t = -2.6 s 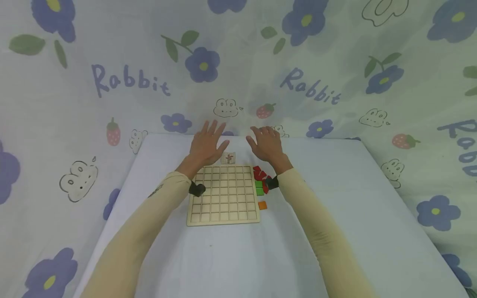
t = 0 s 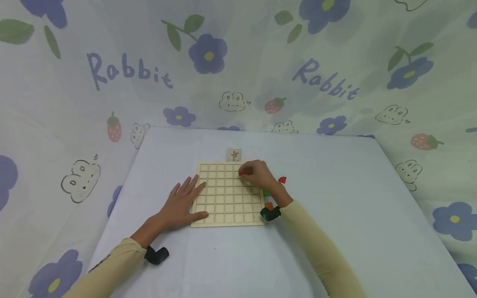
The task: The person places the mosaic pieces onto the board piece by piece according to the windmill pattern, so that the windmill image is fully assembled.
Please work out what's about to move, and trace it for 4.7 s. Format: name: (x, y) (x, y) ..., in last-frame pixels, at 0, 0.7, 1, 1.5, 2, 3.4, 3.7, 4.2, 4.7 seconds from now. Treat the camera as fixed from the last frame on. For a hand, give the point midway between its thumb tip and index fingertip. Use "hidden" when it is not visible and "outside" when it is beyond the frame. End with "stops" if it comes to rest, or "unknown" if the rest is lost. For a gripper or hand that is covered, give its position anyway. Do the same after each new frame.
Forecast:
red quarter-circle mosaic piece: (245, 172) (229, 173) stops
red quarter-circle mosaic piece: (264, 167) (264, 167) (264, 167) (264, 167) hidden (261, 167) (254, 168) (239, 177) (230, 181)
right hand: (235, 175) (225, 173) (224, 172) (223, 174) (238, 168) (257, 167) (250, 169) (235, 179) (224, 182)

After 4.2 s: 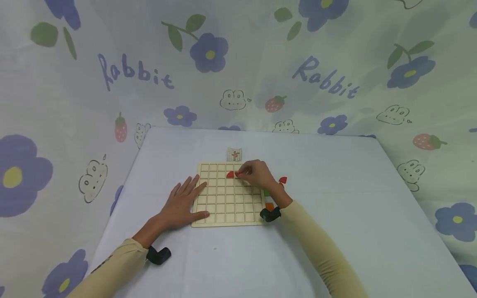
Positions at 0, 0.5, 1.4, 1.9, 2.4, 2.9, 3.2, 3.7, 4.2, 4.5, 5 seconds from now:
red quarter-circle mosaic piece: (238, 174) (229, 178) (232, 180) stops
red quarter-circle mosaic piece: (265, 174) (265, 174) (265, 174) (265, 174) (265, 174) (266, 173) (266, 174) (266, 175) (261, 174) (255, 175) (252, 172)
right hand: (234, 175) (224, 178) (227, 182) (238, 178) (259, 174) (261, 175) (262, 177) (261, 176) (255, 176) (250, 177) (242, 174)

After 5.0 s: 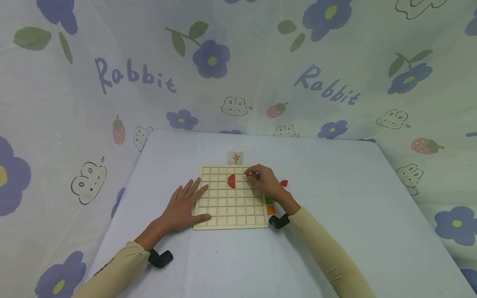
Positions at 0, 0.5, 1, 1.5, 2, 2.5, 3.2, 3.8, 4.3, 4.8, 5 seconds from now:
red quarter-circle mosaic piece: (251, 175) (242, 183) stops
red quarter-circle mosaic piece: (284, 183) (284, 183) (284, 183) (284, 183) (284, 183) (284, 183) (285, 184) (275, 181) (257, 181) (248, 186) (248, 186)
right hand: (242, 177) (237, 183) (234, 185) (240, 184) (254, 184) (272, 185) (280, 186) (270, 184) (252, 183) (245, 186) (244, 187)

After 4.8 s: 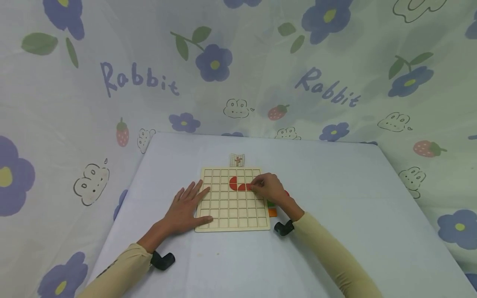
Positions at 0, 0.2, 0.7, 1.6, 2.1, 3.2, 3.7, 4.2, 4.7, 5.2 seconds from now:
red quarter-circle mosaic piece: (270, 188) (270, 188) (270, 188) (270, 188) (269, 189) (258, 186) (250, 190) (244, 194) stops
right hand: (246, 187) (245, 189) (249, 190) (269, 188) (266, 191) (252, 188) (245, 192) (238, 194) (237, 196) (236, 198)

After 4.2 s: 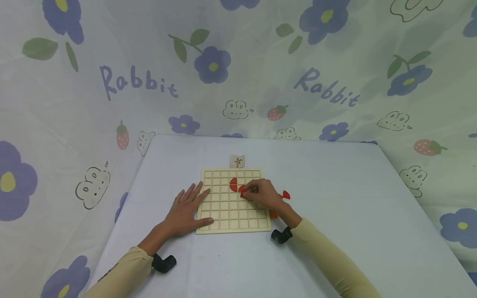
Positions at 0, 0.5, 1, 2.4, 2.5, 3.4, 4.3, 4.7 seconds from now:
red quarter-circle mosaic piece: (286, 195) (286, 195) (286, 195) (286, 195) (286, 195) (287, 194) (277, 189) (264, 191)
right hand: (238, 195) (237, 198) (237, 199) (242, 197) (246, 196) (283, 197) (274, 190) (261, 192)

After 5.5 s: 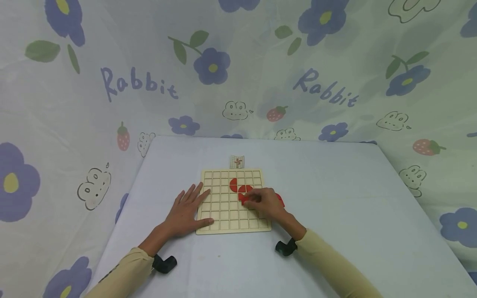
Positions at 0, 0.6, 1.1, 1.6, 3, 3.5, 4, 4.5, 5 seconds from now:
red quarter-circle mosaic piece: (279, 197) (279, 197) (279, 197) hidden (279, 191) (267, 181) (249, 184) (242, 188) (233, 196)
right hand: (240, 203) (236, 207) (236, 207) (251, 200) (274, 193) (260, 182) (245, 184) (234, 189) (226, 195)

